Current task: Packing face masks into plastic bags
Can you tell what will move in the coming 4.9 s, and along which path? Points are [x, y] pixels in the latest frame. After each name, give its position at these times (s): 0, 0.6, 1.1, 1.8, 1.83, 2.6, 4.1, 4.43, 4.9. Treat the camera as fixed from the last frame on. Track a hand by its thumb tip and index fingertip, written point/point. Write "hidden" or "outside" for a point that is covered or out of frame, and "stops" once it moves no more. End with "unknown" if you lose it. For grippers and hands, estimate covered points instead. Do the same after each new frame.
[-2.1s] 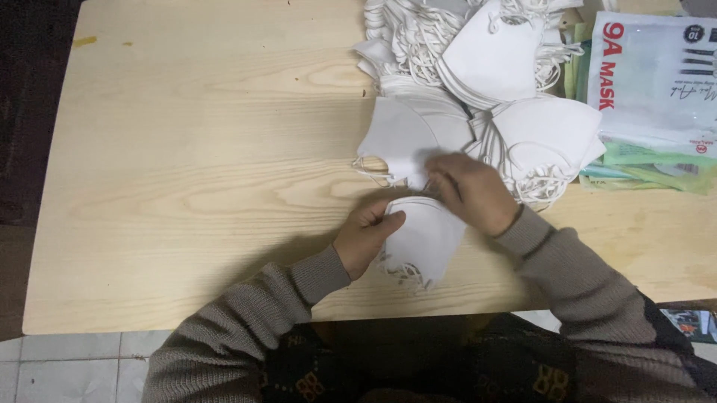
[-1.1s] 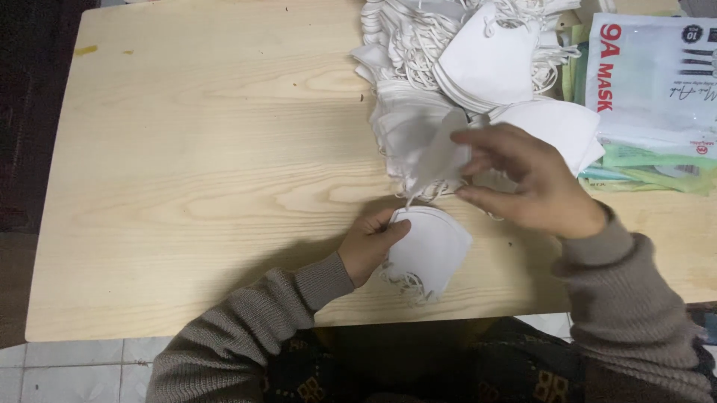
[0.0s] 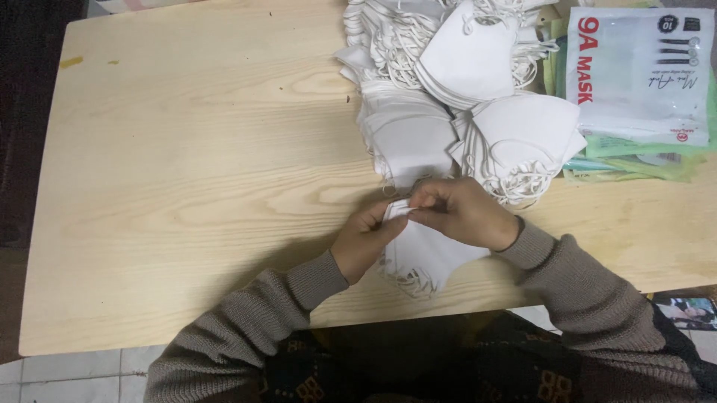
stack of white face masks: [423, 250] [431, 229] [444, 217] [433, 223] [433, 222] [435, 225] [416, 195] [430, 213] [427, 189]
white face mask: [529, 132] [529, 132] [539, 137] [564, 147] [556, 148] [526, 152] [517, 192] [458, 217] hidden
left hand: [405, 218]/[410, 205] [402, 211]/[416, 207] [422, 195]/[434, 192] [409, 202]/[420, 199] [409, 203]/[420, 199] [411, 206]/[422, 202] [405, 170]/[411, 166] [413, 175]/[414, 167] [405, 162]/[405, 157]
right hand: [416, 217]/[413, 208] [506, 135]/[527, 74] [539, 131]/[540, 122] [592, 134]/[596, 117] [587, 133]/[592, 118] [543, 135]/[523, 107] [509, 155]/[511, 148] [443, 175]/[441, 166] [515, 138]/[530, 110]

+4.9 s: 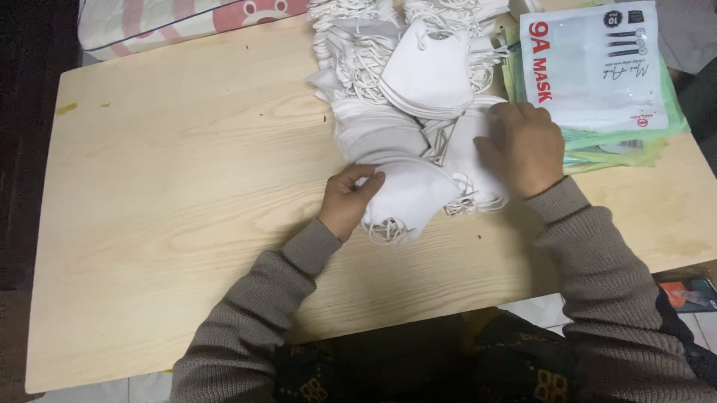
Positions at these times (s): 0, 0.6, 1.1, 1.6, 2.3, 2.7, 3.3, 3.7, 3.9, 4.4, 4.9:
stack of white face masks: [406, 197] [400, 194] [397, 191] [416, 217] [418, 217] [402, 205] [418, 224] [404, 211] stops
white face mask: [473, 146] [479, 155] [472, 186] [434, 222] [428, 217] hidden hidden hidden hidden hidden hidden
white face mask: hidden hidden hidden [491, 144] [491, 144] [474, 185] [428, 224] hidden hidden hidden hidden
white face mask: hidden hidden hidden hidden hidden hidden [467, 154] [467, 154] [467, 154] [456, 162] [472, 169]
left hand: [381, 173]/[381, 168] [370, 171]/[371, 167] [370, 171]/[373, 168] [386, 189]/[405, 178] [385, 188]/[404, 177] [377, 181]/[394, 173] [396, 195]/[410, 185] [377, 180]/[387, 171] [378, 180]/[388, 172] [376, 177]/[388, 169] [381, 181]/[395, 177]
right hand: [483, 141]/[494, 113] [491, 137]/[495, 125] [482, 185]/[495, 176] [432, 191]/[435, 183] [430, 185]/[437, 179] [478, 165]/[480, 149] [414, 198]/[413, 184] [480, 156]/[484, 126] [480, 161]/[485, 123] [487, 157]/[488, 136] [539, 150]/[534, 134]

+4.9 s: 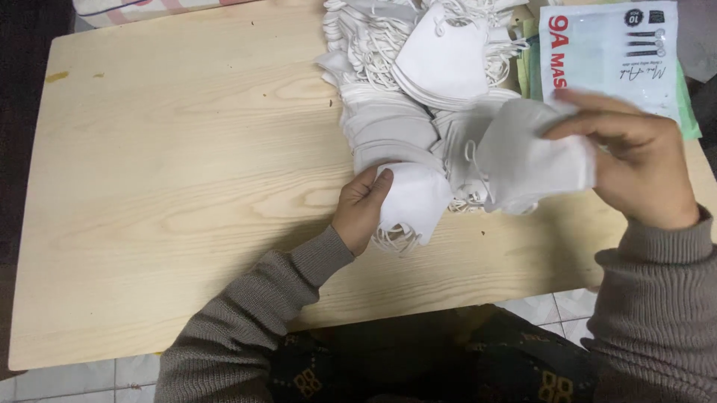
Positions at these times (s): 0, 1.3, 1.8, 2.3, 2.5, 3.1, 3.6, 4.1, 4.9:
stack of white face masks: [411, 203] [408, 205] [403, 205] [415, 212] [416, 213] [416, 203] [416, 204] [410, 209] [424, 210]
white face mask: [533, 154] [470, 156] [474, 193] [434, 208] [434, 210] hidden hidden hidden hidden
white face mask: hidden hidden hidden [504, 148] [504, 148] [504, 148] [496, 153] [458, 212] hidden
right hand: [556, 148]/[553, 130] [485, 144]/[489, 133] [484, 162]/[484, 150] [431, 183]/[433, 175] [430, 180]/[432, 174] [478, 162]/[484, 122] [503, 135]/[497, 126] [441, 181]/[439, 173] [480, 154]/[489, 116]

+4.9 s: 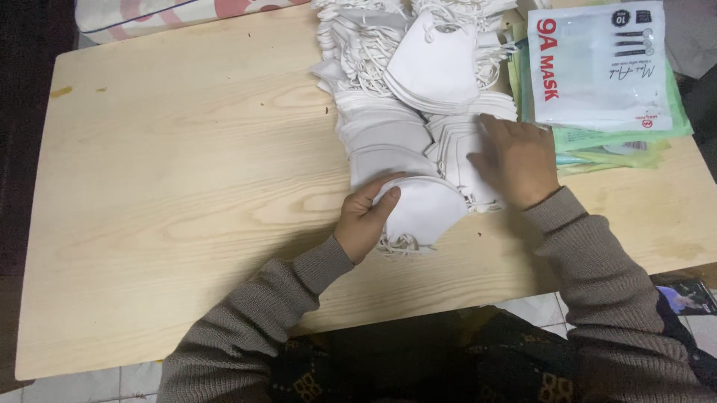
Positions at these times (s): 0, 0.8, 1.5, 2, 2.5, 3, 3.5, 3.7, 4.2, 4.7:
stack of white face masks: [420, 213] [417, 213] [411, 208] [407, 206] [413, 211] [423, 234] [424, 228] stops
white face mask: [475, 163] [477, 168] [436, 239] [449, 204] [429, 241] [424, 231] hidden hidden hidden hidden
white face mask: hidden hidden [469, 159] [469, 159] [469, 159] [469, 159] [469, 159] [469, 159] [450, 169] [445, 175]
left hand: [393, 185]/[400, 170] [393, 186]/[401, 171] [392, 183]/[399, 169] [384, 178]/[392, 166] [403, 196]/[413, 180] [412, 212]/[419, 189] [403, 207]/[410, 189] [402, 204]/[409, 186] stops
right hand: [475, 157]/[483, 119] [502, 140]/[498, 131] [431, 235]/[448, 189] [442, 242]/[443, 227] [448, 226]/[434, 213] [435, 214]/[426, 205] [470, 171]/[478, 141] [472, 173]/[483, 130] [481, 160]/[483, 148] [495, 146]/[497, 142]

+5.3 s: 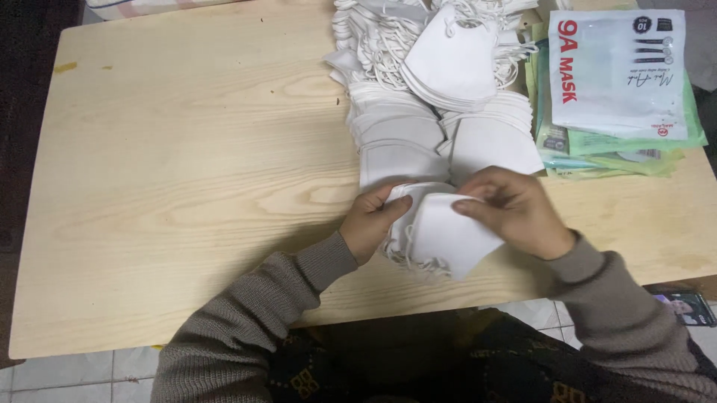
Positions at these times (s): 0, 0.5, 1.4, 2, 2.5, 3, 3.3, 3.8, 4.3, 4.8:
stack of white face masks: [412, 222] [421, 231] [424, 234] [415, 210] [401, 205] [408, 210] [407, 209] [413, 213] [410, 211] [406, 221]
white face mask: [453, 233] [425, 236] [422, 236] hidden hidden hidden hidden hidden hidden hidden
white face mask: [495, 148] [495, 148] [495, 148] [495, 148] [495, 148] [479, 165] [475, 165] [475, 165] [487, 168] [448, 229]
left hand: [411, 195]/[415, 178] [409, 191]/[414, 186] [406, 191]/[422, 193] [399, 198]/[402, 183] [377, 193]/[353, 142] [385, 200]/[397, 182] [389, 201]/[397, 184] [395, 202]/[402, 184] [395, 200]/[401, 187] [398, 186]/[416, 188]
right hand: [458, 208]/[458, 192] [434, 204]/[435, 198] [432, 206]/[434, 200] [455, 162]/[467, 153] [475, 157]/[485, 117] [501, 148]/[497, 139] [483, 160]/[500, 136] [488, 164]/[500, 122] [507, 146]/[509, 142] [451, 202]/[445, 180]

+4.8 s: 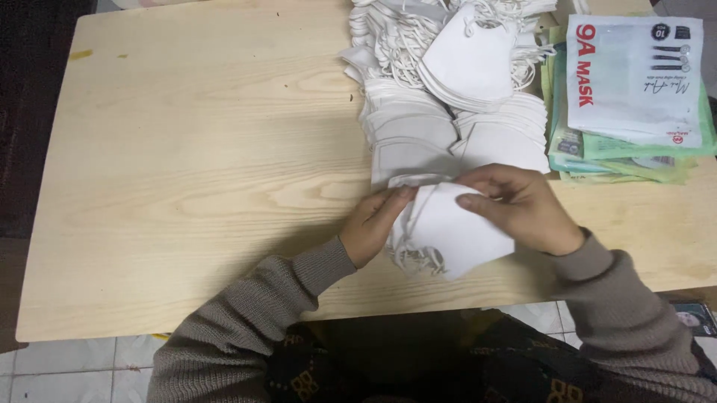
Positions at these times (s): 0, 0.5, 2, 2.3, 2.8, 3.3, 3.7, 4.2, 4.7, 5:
stack of white face masks: [417, 218] [427, 222] [414, 202] [417, 204] [410, 209] [426, 230] [433, 226] stops
white face mask: [459, 228] [438, 224] hidden hidden hidden hidden hidden hidden hidden hidden
white face mask: [504, 148] [504, 148] [504, 148] [490, 167] [476, 227] [441, 235] hidden hidden hidden hidden
left hand: [411, 184]/[428, 186] [397, 198]/[413, 210] [379, 174]/[388, 172] [382, 175]/[393, 175] [384, 187]/[395, 186] [411, 200]/[418, 195] [400, 203]/[407, 204] stops
right hand: [463, 201]/[458, 179] [447, 194]/[445, 183] [487, 167]/[501, 127] [513, 149]/[509, 139] [465, 195]/[464, 182] [433, 200]/[432, 190] [490, 164]/[499, 122] [490, 166]/[499, 131] [488, 167]/[489, 142] [505, 167]/[507, 150]

